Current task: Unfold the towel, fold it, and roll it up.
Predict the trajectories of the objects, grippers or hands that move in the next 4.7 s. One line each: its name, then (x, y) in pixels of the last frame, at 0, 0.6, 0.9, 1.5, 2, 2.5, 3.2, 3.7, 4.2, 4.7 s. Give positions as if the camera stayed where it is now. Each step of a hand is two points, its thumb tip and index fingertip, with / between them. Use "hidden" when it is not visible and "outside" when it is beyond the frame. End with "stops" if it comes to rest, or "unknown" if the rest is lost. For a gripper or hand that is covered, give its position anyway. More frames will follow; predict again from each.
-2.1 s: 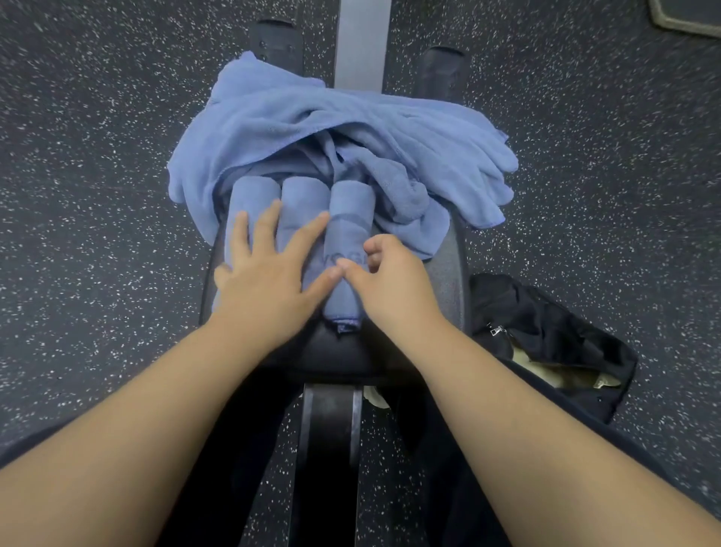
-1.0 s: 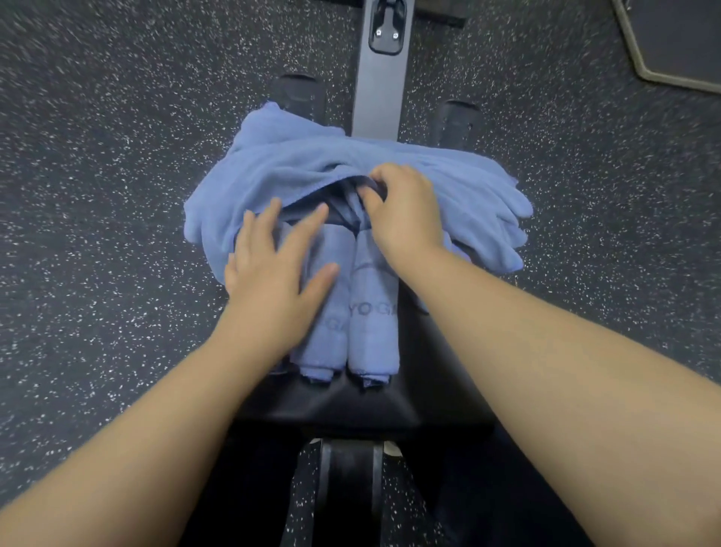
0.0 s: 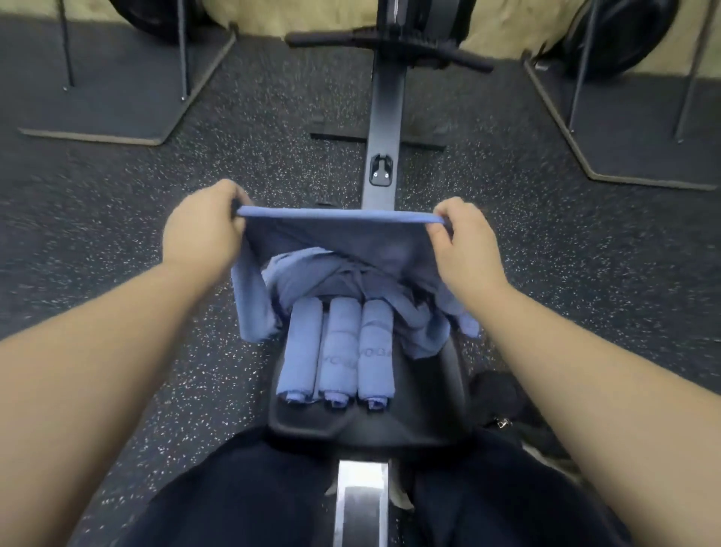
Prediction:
blue microfiber towel: (344, 239) (428, 369) outside hidden hidden hidden hidden hidden hidden hidden
left hand: (232, 213)/(245, 206) (268, 220)/(225, 211) (55, 254)/(86, 233) outside unknown
right hand: (434, 219)/(432, 224) (680, 182)/(659, 220) outside unknown

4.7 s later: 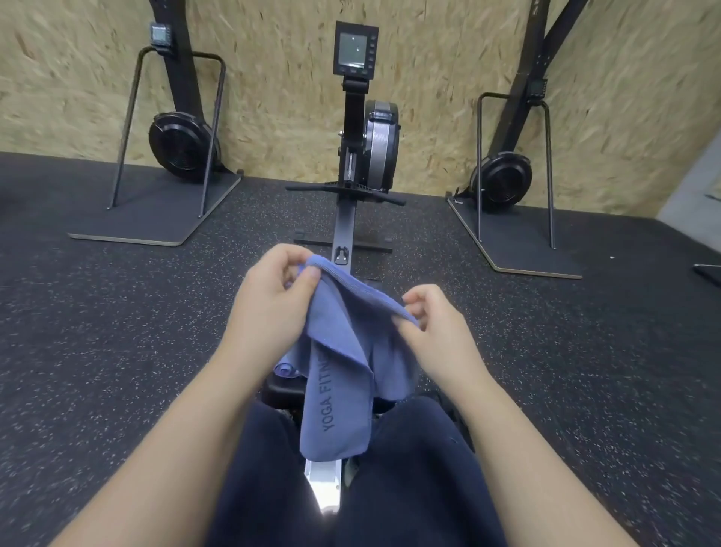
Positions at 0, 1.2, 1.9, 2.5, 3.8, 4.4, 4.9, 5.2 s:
blue microfiber towel: (347, 355) (347, 392) (339, 399) (350, 395) (372, 306) (370, 308) (351, 375) (360, 367)
left hand: (315, 262)/(321, 264) (355, 316)/(379, 305) (374, 309)/(369, 314) (381, 277)/(366, 284) (232, 183)/(219, 184) (226, 154)/(202, 182) (260, 169)/(274, 176) (322, 196)/(354, 209)
right hand: (395, 314)/(400, 299) (378, 294)/(366, 298) (376, 310)/(352, 311) (384, 282)/(367, 277) (555, 207)/(531, 204) (567, 215)/(546, 228) (476, 200)/(494, 231) (398, 184)/(409, 210)

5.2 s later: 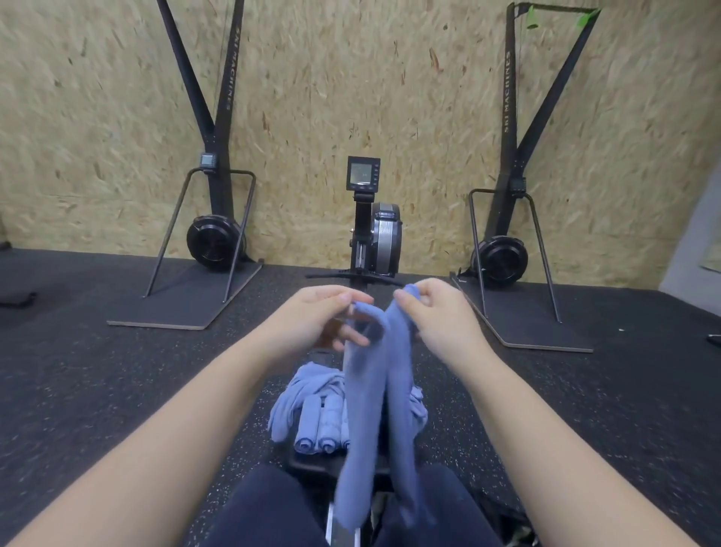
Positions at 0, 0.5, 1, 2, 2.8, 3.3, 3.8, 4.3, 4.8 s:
blue microfiber towel: (377, 406) (361, 410) (392, 427) (352, 403) (336, 380) (333, 380) (333, 407) stops
left hand: (349, 297)/(369, 305) (379, 307)/(372, 313) (379, 314)/(381, 314) (322, 370)/(309, 365) (314, 352)/(316, 348) (313, 342)/(316, 339) (313, 371)/(312, 354) (328, 459)/(327, 408) (308, 468)/(322, 431)
right hand: (397, 287)/(405, 303) (388, 303)/(374, 314) (391, 304)/(383, 308) (404, 349)/(397, 351) (370, 356)/(369, 354) (360, 348)/(360, 348) (360, 361)/(362, 350) (332, 442)/(332, 418) (349, 446)/(335, 433)

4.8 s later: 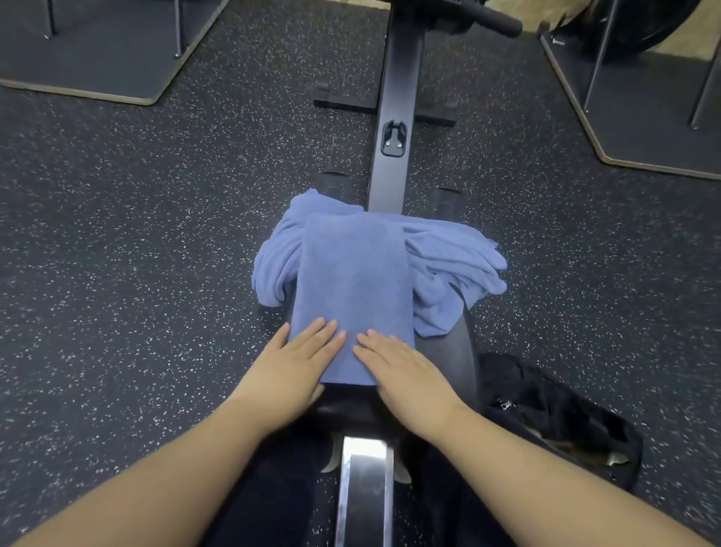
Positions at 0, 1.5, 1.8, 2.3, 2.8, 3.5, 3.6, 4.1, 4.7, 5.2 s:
blue microfiber towel: (354, 297) (353, 294) (353, 288) (353, 288) (352, 284) (353, 278) (352, 277) (353, 274) (352, 269) (353, 265)
left hand: (307, 401)/(333, 341) (319, 360)/(311, 350) (316, 341)/(309, 338) (318, 314)/(305, 332) (311, 319)/(314, 318) (325, 320)/(320, 309) (325, 312)/(321, 305) (315, 310)/(325, 300) (332, 306)/(326, 278) (325, 301)/(334, 276)
right hand: (381, 376)/(357, 350) (379, 372)/(390, 363) (388, 354)/(387, 347) (392, 335)/(387, 329) (383, 344)/(376, 333) (379, 318)/(371, 318) (379, 324)/(371, 316) (380, 307)/(373, 293) (377, 298)/(369, 291) (380, 295)/(375, 279)

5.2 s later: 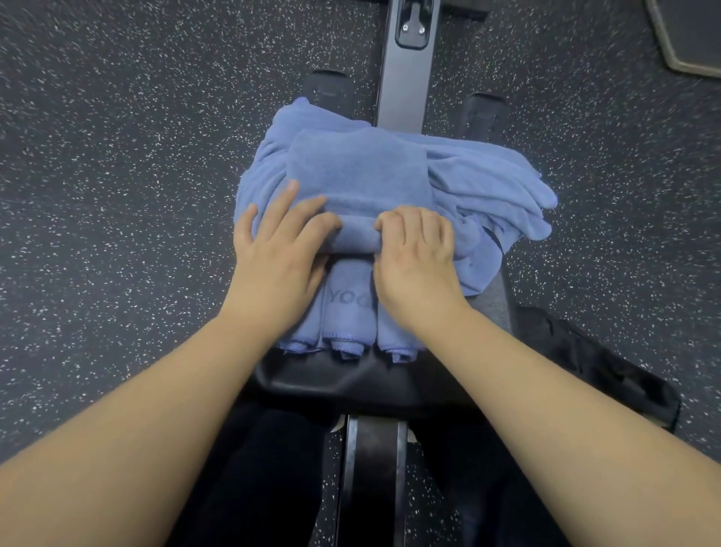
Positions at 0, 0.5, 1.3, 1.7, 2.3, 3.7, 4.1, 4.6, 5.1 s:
blue microfiber towel: (357, 203) (358, 194) (360, 189) (352, 243) (346, 275) (351, 258) (350, 249) (362, 266) (362, 262)
left hand: (319, 254)/(331, 220) (317, 230)/(325, 203) (294, 227)/(327, 171) (279, 296)/(314, 242) (281, 329)/(309, 292) (334, 295)/(319, 272) (335, 289)/(320, 253) (329, 281)/(322, 262) (321, 287)/(342, 257)
right hand: (394, 244)/(388, 223) (383, 225)/(392, 209) (429, 235)/(408, 176) (423, 298)/(397, 249) (412, 335)/(385, 300) (385, 309)/(394, 284) (384, 285)/(392, 265) (390, 286)/(394, 261) (384, 254)/(394, 249)

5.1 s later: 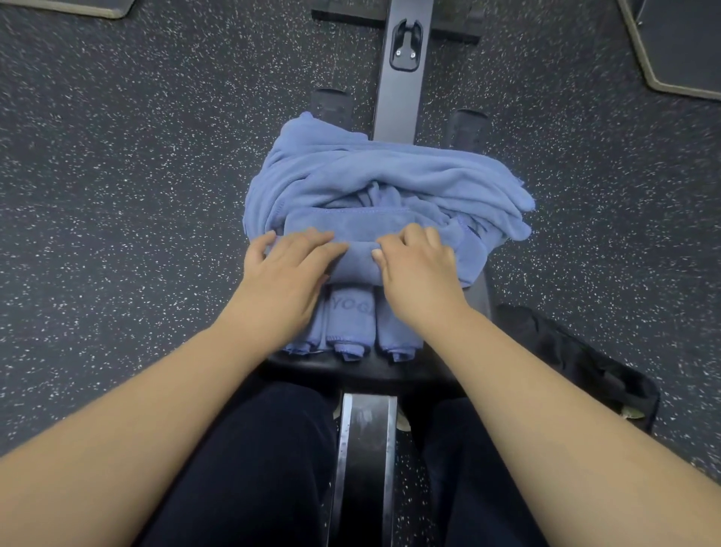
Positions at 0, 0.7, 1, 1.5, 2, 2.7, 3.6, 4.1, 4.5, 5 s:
blue microfiber towel: (356, 250) (355, 239) (354, 232) (344, 186) (369, 257) (402, 350) (461, 340) (447, 282) stops
left hand: (320, 270)/(339, 246) (343, 247)/(342, 216) (336, 244)/(339, 214) (351, 217)/(358, 162) (393, 261)/(380, 180) (422, 342)/(413, 256) (381, 361)/(364, 277) (394, 337)/(375, 264) (407, 332)/(389, 262) (334, 275)/(324, 233)
right hand: (375, 244)/(385, 241) (377, 260)/(372, 232) (375, 257)/(379, 219) (367, 229)/(382, 214) (383, 299)/(376, 272) (406, 313)/(423, 243) (452, 310)/(447, 266) (437, 259)/(447, 221) (440, 265)/(451, 226) (444, 275)/(460, 226)

